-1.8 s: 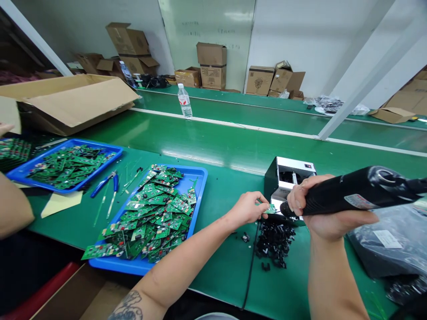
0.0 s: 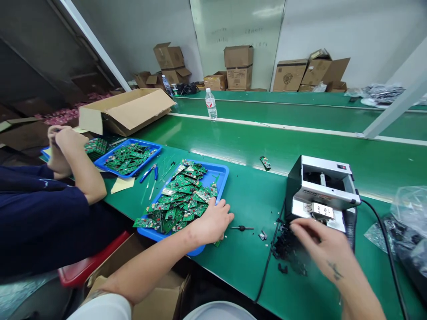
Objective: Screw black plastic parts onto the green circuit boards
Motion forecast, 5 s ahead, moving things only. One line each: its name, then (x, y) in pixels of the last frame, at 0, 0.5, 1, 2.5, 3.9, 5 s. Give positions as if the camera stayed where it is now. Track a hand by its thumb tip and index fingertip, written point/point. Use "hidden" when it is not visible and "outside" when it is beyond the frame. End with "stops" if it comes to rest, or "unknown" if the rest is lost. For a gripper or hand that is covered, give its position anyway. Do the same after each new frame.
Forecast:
black electric screwdriver: (350, 227) (350, 227) (350, 227) (350, 227) (426, 196) (370, 162)
green circuit board: (218, 238) (259, 201) (266, 210) (276, 214) (291, 208) (292, 208)
small black plastic clip: hidden (261, 233) (275, 223) (280, 215) hidden hidden
left hand: (224, 237)/(227, 223) (269, 205)/(262, 203) (268, 211)/(267, 214) (278, 214)/(275, 213) (295, 209)/(288, 207) (299, 209)/(288, 208)
right hand: (296, 229)/(295, 227) (269, 234)/(268, 238) (280, 228)/(278, 226) unknown

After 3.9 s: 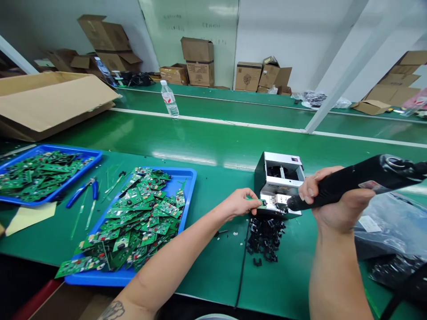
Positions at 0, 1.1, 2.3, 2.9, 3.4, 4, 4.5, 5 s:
black electric screwdriver: (354, 182) (316, 159) (345, 177) (331, 187) (316, 172) (310, 174) (336, 199) (305, 217)
green circuit board: (260, 204) (261, 203) (262, 203) (262, 203) (261, 203) (261, 203) (250, 199) (245, 198)
left hand: (264, 203)/(257, 203) (266, 202)/(258, 203) (265, 203)/(258, 203) (264, 204)/(258, 204) (266, 204)/(258, 204) (265, 204)/(258, 203) (254, 194)/(247, 199) (251, 195)/(245, 196)
right hand: (370, 196)/(319, 182) (335, 169)/(292, 161) (369, 192)/(317, 177) (376, 202)/(311, 183) (355, 189)/(295, 172) (335, 188)/(289, 176) (375, 190)/(325, 182) (301, 200)/(308, 209)

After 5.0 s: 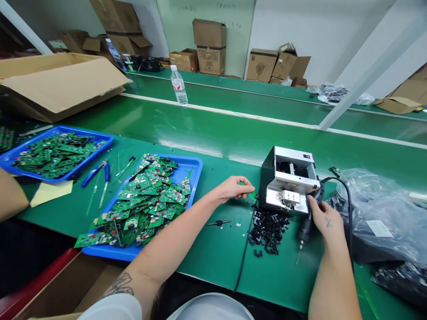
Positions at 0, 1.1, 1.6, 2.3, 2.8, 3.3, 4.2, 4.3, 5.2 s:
black electric screwdriver: (311, 215) (313, 206) (313, 206) (313, 206) (313, 206) (313, 206) (313, 219) (326, 217) (364, 182)
green circuit board: (250, 191) (249, 194) (262, 213) (263, 211) (263, 212) (264, 211) (258, 194) (258, 193) (262, 196)
small black plastic clip: hidden (252, 241) (275, 215) (273, 215) (274, 215) (275, 214) hidden hidden hidden
left hand: (257, 189)/(250, 189) (257, 193)/(253, 190) (267, 218)/(270, 210) (268, 215)/(270, 210) (268, 215)/(272, 211) (267, 214)/(273, 211) (263, 199)/(261, 197) (264, 199)/(261, 196) (267, 200)/(260, 196)
right hand: (307, 198)/(314, 208) (259, 246)/(254, 249) (279, 213)/(277, 213) (275, 213)/(273, 215) (275, 213)/(273, 216) (276, 212)/(274, 216) (304, 205)/(310, 203) (315, 204)/(313, 201) (403, 203)/(318, 175)

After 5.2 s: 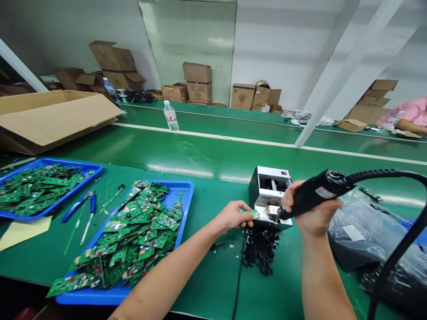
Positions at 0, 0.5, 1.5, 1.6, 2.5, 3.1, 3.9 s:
black electric screwdriver: (314, 193) (314, 197) (286, 182) (286, 183) (317, 194) (313, 192) (304, 190)
right hand: (345, 207)/(291, 190) (354, 208)/(290, 189) (315, 191)/(269, 182) (312, 192)/(268, 183) (349, 208)/(294, 193) (358, 207)/(288, 188) (341, 203)/(279, 186)

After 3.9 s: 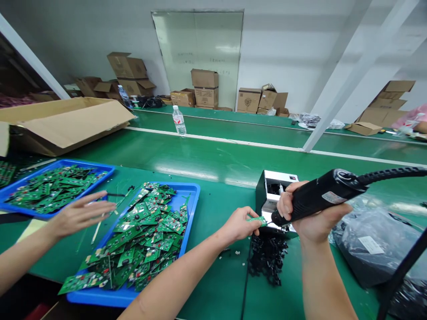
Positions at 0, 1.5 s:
green circuit board: (258, 221) (236, 199)
left hand: (262, 223)/(258, 221) (239, 200)/(236, 197)

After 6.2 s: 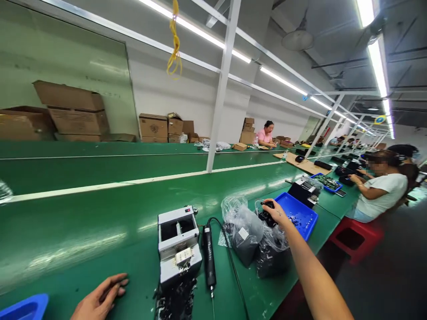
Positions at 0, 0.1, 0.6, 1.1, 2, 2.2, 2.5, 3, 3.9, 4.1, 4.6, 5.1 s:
green circuit board: hidden hidden hidden hidden hidden hidden hidden hidden outside outside outside (135, 312)
handful of black plastic parts: (268, 213) (269, 211) (266, 197) (129, 304) (121, 309) (116, 310) (109, 314) (108, 316) (117, 304) stops
small black plastic clip: hidden hidden hidden hidden hidden hidden hidden hidden outside outside outside (157, 303)
right hand: (264, 202)/(263, 201) (265, 201)/(265, 199) (262, 186)/(262, 185) (125, 294)/(132, 285) (130, 319)/(109, 311) (133, 311)/(113, 305) (126, 303)/(122, 300) (128, 296)/(122, 293) (131, 319)/(125, 319) (148, 313)/(139, 319) (166, 311)/(164, 319) (170, 301)/(162, 301)

